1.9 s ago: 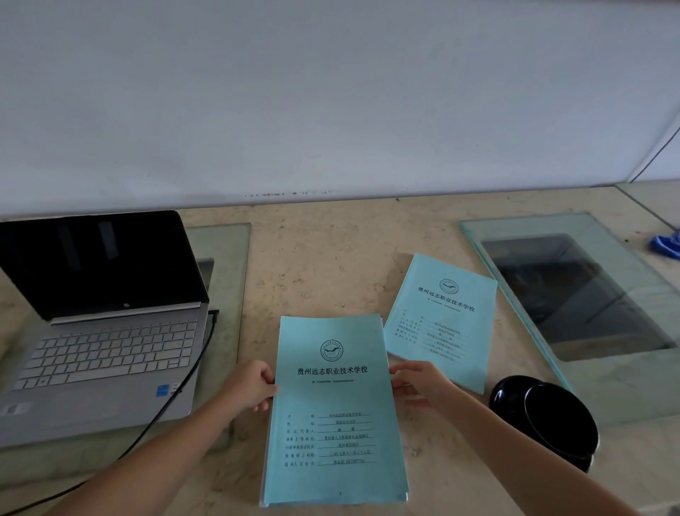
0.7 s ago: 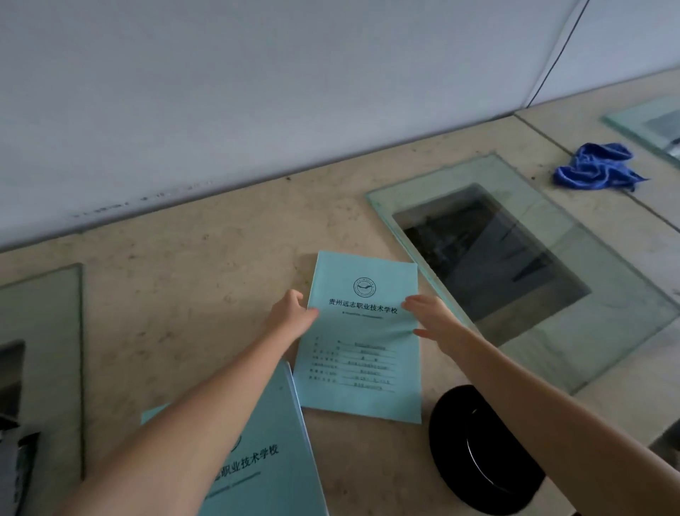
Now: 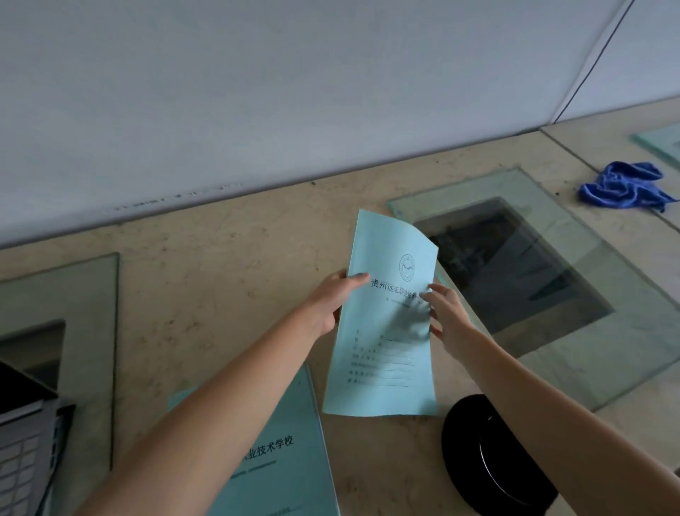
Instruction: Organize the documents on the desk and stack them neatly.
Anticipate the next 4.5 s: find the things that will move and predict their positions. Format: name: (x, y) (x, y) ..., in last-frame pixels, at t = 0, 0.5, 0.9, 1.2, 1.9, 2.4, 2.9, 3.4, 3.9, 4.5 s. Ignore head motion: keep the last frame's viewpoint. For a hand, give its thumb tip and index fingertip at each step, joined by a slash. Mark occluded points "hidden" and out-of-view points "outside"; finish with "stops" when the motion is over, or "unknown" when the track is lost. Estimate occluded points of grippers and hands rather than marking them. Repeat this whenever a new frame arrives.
stack of teal booklets: (274, 457) (274, 457) (274, 457) (274, 457) (286, 453) (288, 453) (291, 448) (268, 370) (237, 338) (232, 336)
teal booklet: (385, 319) (301, 396) (252, 500) outside (250, 513) (253, 509) (262, 504) (211, 464) (167, 429) (169, 415)
left hand: (370, 278)/(374, 276) (249, 341)/(264, 341) (193, 454)/(196, 444) (165, 483)/(164, 469) (171, 487)/(163, 473) (201, 480)/(183, 469) (205, 450)/(185, 442) (143, 449)/(140, 394) (90, 425)/(82, 380) (96, 455)/(103, 408)
right hand: (418, 295)/(425, 288) (355, 343)/(358, 337) (309, 427)/(316, 415) (306, 437)/(306, 429) (310, 437)/(310, 430) (303, 443)/(321, 413) (296, 450)/(316, 417) (273, 386)/(278, 363) (226, 376)/(231, 344) (258, 382)/(243, 353)

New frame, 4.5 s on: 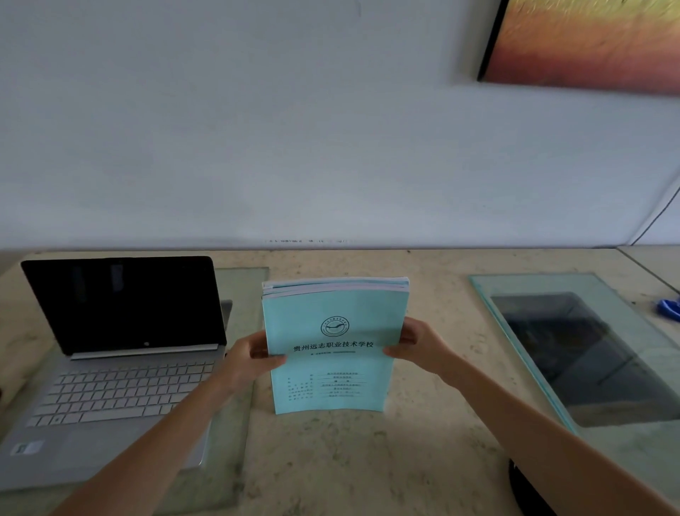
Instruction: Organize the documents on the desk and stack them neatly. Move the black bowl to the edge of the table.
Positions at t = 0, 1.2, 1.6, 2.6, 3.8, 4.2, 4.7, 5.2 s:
stack of teal booklets: (334, 346) (312, 279) (308, 282) (316, 287) stops
teal booklet: (334, 350) (312, 275) (308, 276) stops
black bowl: (525, 492) hidden hidden hidden (575, 502) (570, 501) (521, 472) (358, 412)
left hand: (293, 359)/(290, 339) (284, 265)/(281, 276) (275, 256)/(275, 271) (366, 248)/(357, 209) (558, 482)/(549, 441) (562, 489)/(533, 453) (501, 463)/(487, 433) (348, 408)/(333, 385)
right hand: (383, 353)/(378, 330) (345, 267)/(340, 268) (340, 268)/(336, 269) (378, 249)/(386, 218) outside (607, 513)/(617, 509) (551, 490)/(544, 462) (384, 407)/(378, 389)

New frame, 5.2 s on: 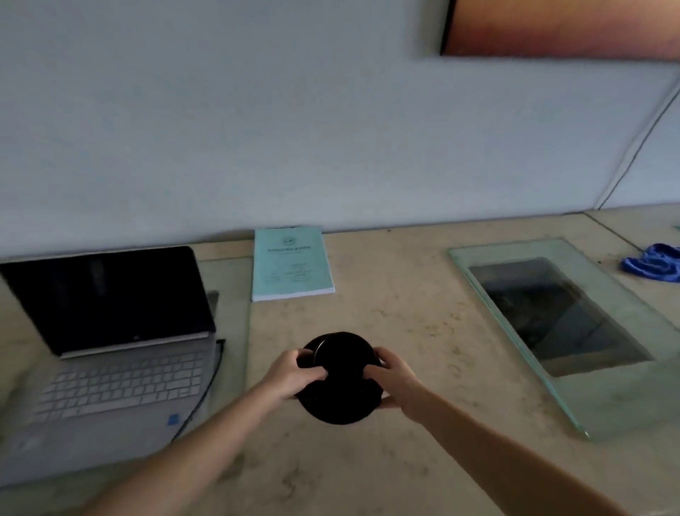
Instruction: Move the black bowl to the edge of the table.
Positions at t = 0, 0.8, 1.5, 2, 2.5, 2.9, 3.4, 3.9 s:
black bowl: (340, 378) outside outside outside outside (7, 263) (15, 263) (20, 263)
left hand: (331, 376)/(317, 358) outside outside outside outside outside (1, 260)/(6, 261) (5, 258)/(13, 265)
right hand: (365, 372)/(359, 356) outside outside outside outside (23, 258)/(24, 258) (29, 258)/(28, 258) (31, 258)/(34, 260)

